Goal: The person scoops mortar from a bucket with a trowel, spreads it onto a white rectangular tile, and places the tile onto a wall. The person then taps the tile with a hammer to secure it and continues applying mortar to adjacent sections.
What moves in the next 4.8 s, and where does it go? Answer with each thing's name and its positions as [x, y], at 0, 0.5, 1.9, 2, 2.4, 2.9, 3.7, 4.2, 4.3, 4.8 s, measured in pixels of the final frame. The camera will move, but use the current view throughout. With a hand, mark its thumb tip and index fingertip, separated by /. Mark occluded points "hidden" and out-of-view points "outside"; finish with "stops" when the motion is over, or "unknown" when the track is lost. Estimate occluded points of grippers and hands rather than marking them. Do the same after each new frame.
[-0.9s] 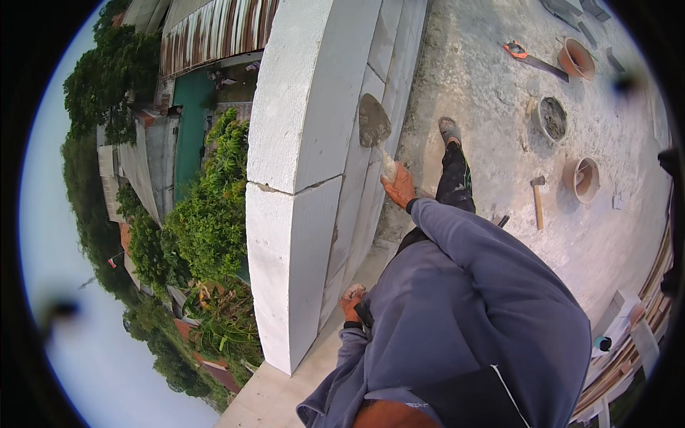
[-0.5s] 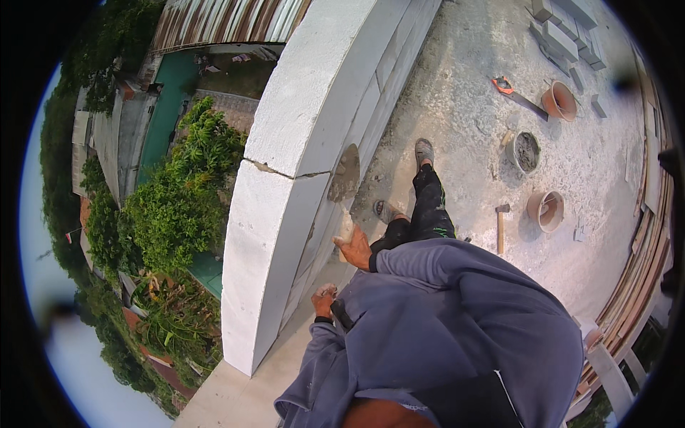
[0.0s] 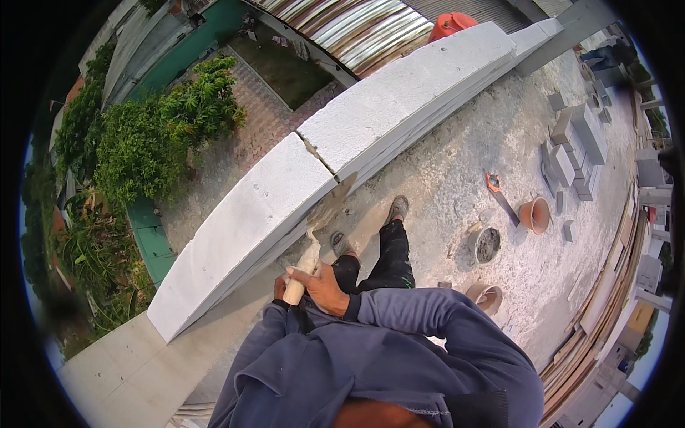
pointed metal trowel with wooden handle: [323, 223] [439, 190] [363, 179] [380, 173] [341, 168] [350, 214] [355, 102] [399, 2] [411, 25] [464, 35]
left hand: [294, 273]/[299, 271] [303, 276]/[302, 277] [295, 259]/[294, 258] [295, 259]/[295, 259] [295, 270]/[297, 272] [298, 262]/[298, 261] [302, 264]/[302, 262] [362, 281]/[363, 284] [380, 285]/[376, 289] [391, 291]/[388, 294]
right hand: [290, 269]/[293, 269] [408, 259]/[419, 255] [409, 230]/[400, 199] [421, 221]/[413, 192] [385, 221]/[381, 192] [390, 259]/[385, 235] [411, 231]/[406, 176] [452, 8]/outside [457, 13]/[437, 2] [465, 13]/[461, 14]

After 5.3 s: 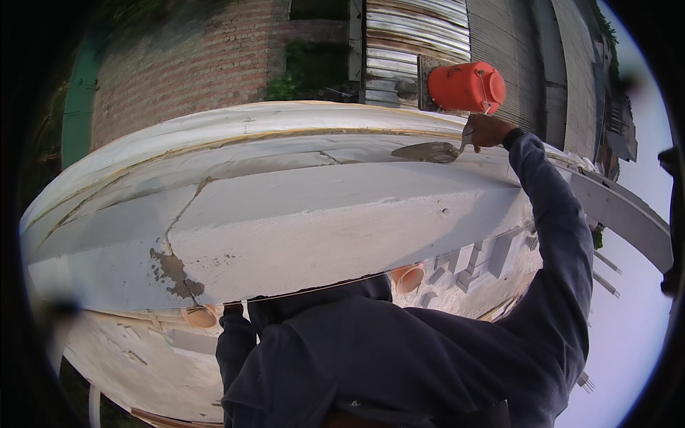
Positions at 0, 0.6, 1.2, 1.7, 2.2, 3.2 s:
pointed metal trowel with wooden handle: [437, 151] [359, 150] [262, 156] [244, 158] [239, 169] [235, 139]
left hand: [238, 286]/[235, 286] [240, 281]/[237, 281] [238, 281]/[236, 281] [234, 279]/[233, 279] [232, 278]/[230, 278] [203, 253]/[205, 251]
right hand: [478, 148]/[473, 141] [411, 141]/[405, 130] [311, 138]/[310, 125] [302, 133]/[285, 119] [308, 140]/[278, 119] [320, 156]/[306, 113]

